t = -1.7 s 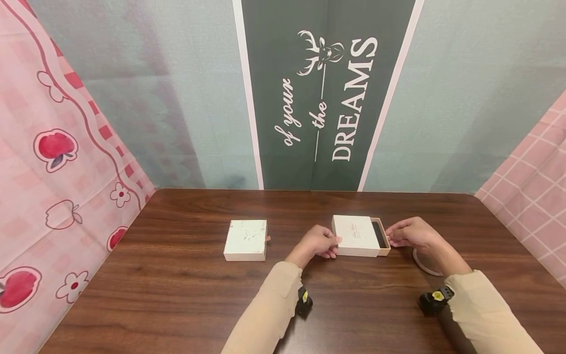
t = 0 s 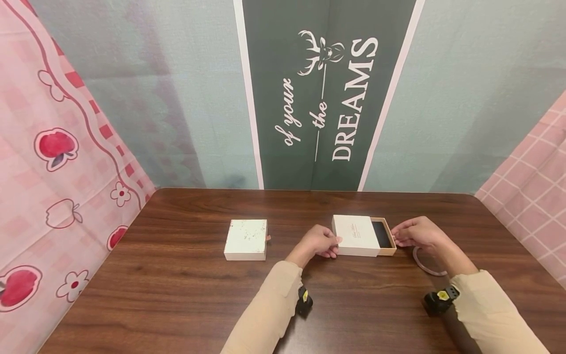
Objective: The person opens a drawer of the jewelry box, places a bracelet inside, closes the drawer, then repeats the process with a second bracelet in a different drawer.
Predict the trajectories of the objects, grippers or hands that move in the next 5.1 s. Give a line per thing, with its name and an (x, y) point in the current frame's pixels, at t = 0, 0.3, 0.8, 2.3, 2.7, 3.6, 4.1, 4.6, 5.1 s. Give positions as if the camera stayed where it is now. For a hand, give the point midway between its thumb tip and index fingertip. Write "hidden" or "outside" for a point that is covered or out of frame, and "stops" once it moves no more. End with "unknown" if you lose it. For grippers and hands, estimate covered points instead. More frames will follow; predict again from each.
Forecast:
right hand: (401, 238) (403, 237) (404, 238) (409, 238) (410, 238) (414, 238) (415, 238) stops

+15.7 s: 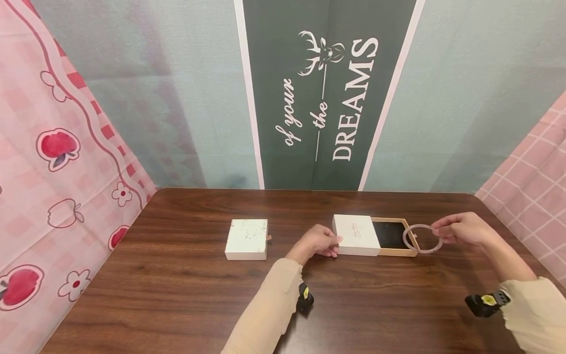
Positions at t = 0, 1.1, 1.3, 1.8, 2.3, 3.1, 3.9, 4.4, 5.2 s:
pale pink bangle bracelet: (423, 239) (415, 236) (415, 236) (413, 236) (410, 235) (403, 235) (400, 236) stops
right hand: (444, 233) (435, 230) (436, 230) (436, 230) (432, 229) (426, 229) (423, 230) stops

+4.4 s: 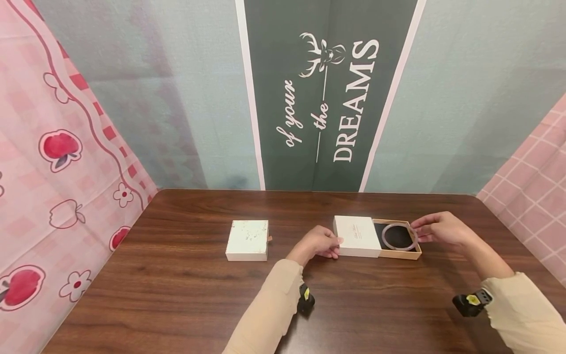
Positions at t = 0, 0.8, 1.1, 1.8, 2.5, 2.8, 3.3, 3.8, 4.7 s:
right hand: (423, 232) (422, 233) (423, 233) (431, 231) (430, 238) (428, 239) (427, 240) (429, 242) (432, 243)

